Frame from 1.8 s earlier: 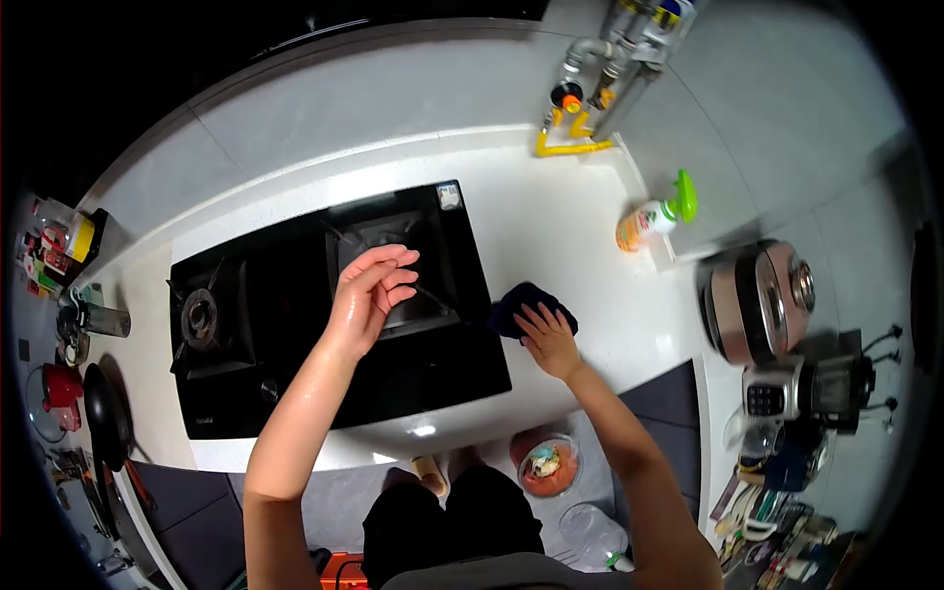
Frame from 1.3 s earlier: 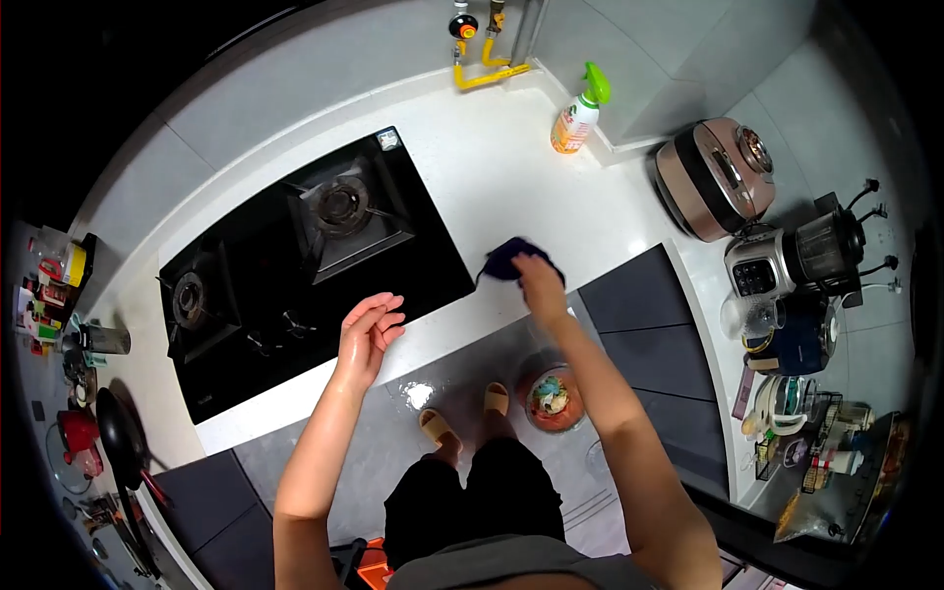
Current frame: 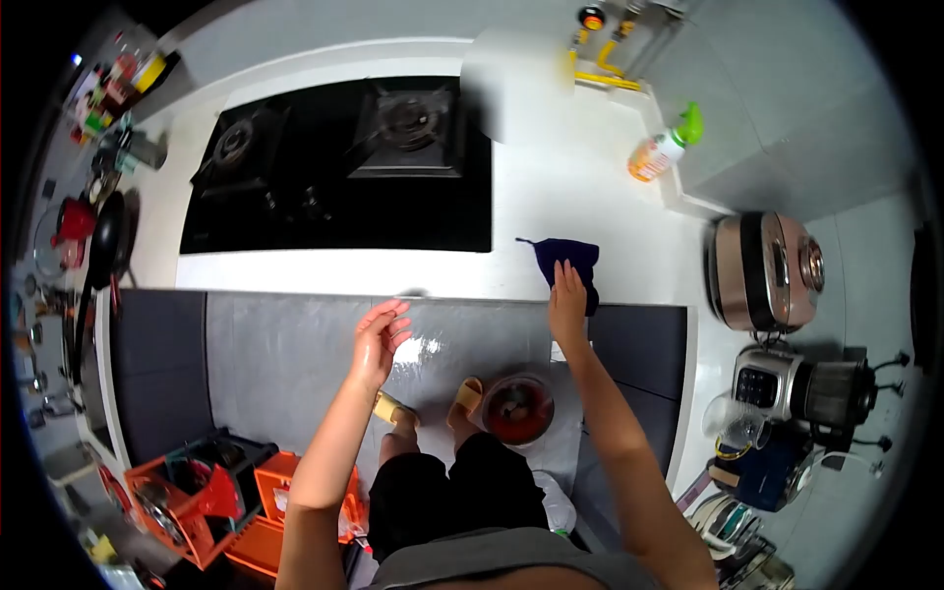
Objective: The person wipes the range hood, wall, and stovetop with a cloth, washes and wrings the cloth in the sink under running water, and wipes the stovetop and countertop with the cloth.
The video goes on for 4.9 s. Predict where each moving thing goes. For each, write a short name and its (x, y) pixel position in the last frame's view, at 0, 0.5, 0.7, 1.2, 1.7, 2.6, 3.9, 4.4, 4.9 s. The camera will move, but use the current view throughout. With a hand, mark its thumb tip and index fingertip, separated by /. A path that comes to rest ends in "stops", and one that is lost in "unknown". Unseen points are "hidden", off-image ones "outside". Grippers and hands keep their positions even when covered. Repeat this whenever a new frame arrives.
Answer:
purple cloth: (568, 265) (339, 265) (264, 264) (222, 263) (171, 237) (178, 142) (213, 119) (213, 121) (198, 115)
dark water bottle with teal strap: (142, 147) (142, 147) (142, 147) (142, 147) (142, 147) (135, 143) (122, 156) stops
left hand: (389, 314)/(398, 302) (251, 362)/(253, 350) (221, 374)/(222, 364) (185, 357)/(186, 347) (131, 261)/(132, 253) (133, 148)/(119, 150) (132, 148)/(120, 158) (195, 110)/(198, 111) (234, 96)/(233, 97)
right hand: (555, 287)/(557, 262) (333, 288)/(322, 262) (265, 282)/(250, 265) (221, 283)/(212, 267) (170, 261)/(166, 248) (172, 156)/(175, 145) (212, 103)/(224, 108) (217, 106)/(225, 104) (196, 118)/(202, 110)

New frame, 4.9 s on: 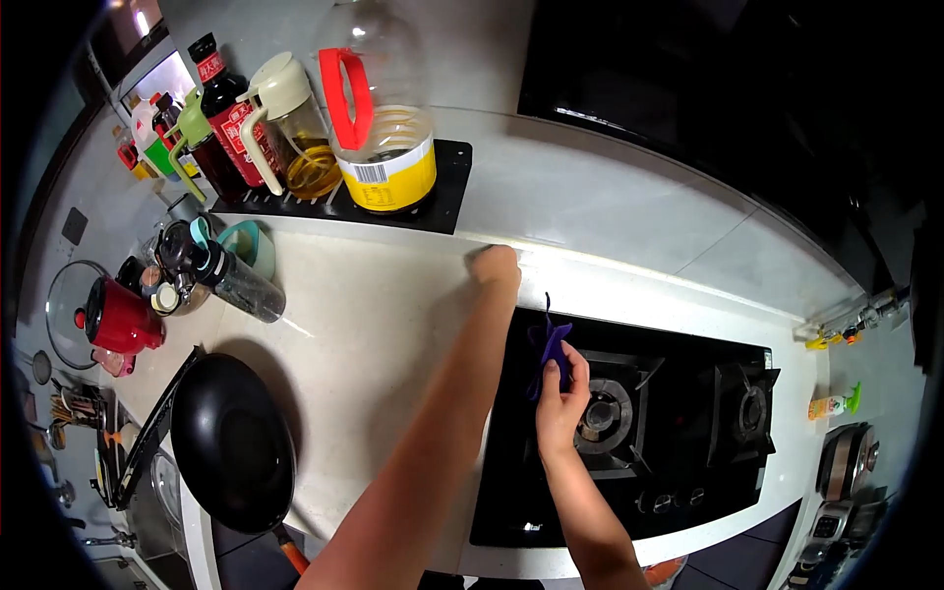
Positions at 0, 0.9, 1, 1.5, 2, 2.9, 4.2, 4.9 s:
purple cloth: (553, 357) (386, 340) (377, 322) (288, 255) (359, 260) (458, 332) (468, 452) (419, 448)
left hand: (508, 266)/(502, 265) (348, 417)/(350, 430) (348, 429)/(351, 440) (352, 444)/(354, 454) (351, 431)/(353, 442) (352, 432)/(354, 438) (474, 399)/(463, 407) (346, 350)/(348, 357)
right hand: (553, 365)/(560, 348) (438, 319)/(438, 296) (424, 306)/(423, 284) (308, 260)/(292, 243) (400, 272)/(373, 258) (457, 343)/(462, 316) (490, 424)/(488, 404) (432, 442)/(422, 416)

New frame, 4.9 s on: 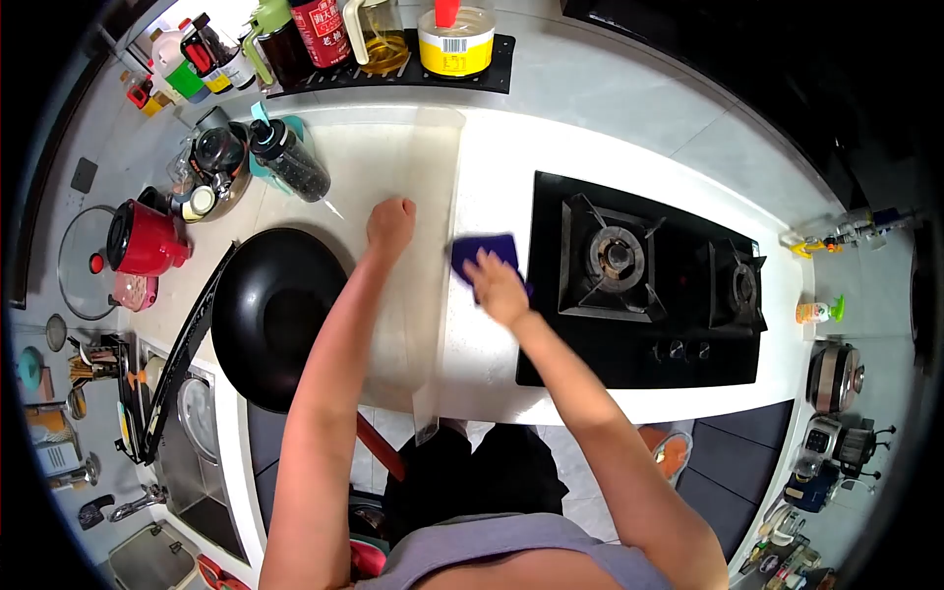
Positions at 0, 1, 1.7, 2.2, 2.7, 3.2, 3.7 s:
purple cloth: (487, 261) (585, 432) (642, 437) (548, 505) (282, 572) (261, 462) (274, 485)
black wok with wooden handle: (280, 317) (280, 317) (280, 317) (280, 317) (282, 320) (327, 320) (212, 361)
left hand: (405, 201)/(404, 211) (517, 282)/(497, 268) (539, 425)/(539, 412) (553, 466)/(540, 438) (304, 503)/(292, 492) (274, 415)/(275, 397) (280, 474)/(271, 466)
right hand: (479, 286)/(469, 263) (568, 430)/(561, 412) (618, 417)/(619, 400) (555, 448)/(550, 432) (347, 449)/(356, 440) (371, 476)/(376, 468) (318, 515)/(314, 506)

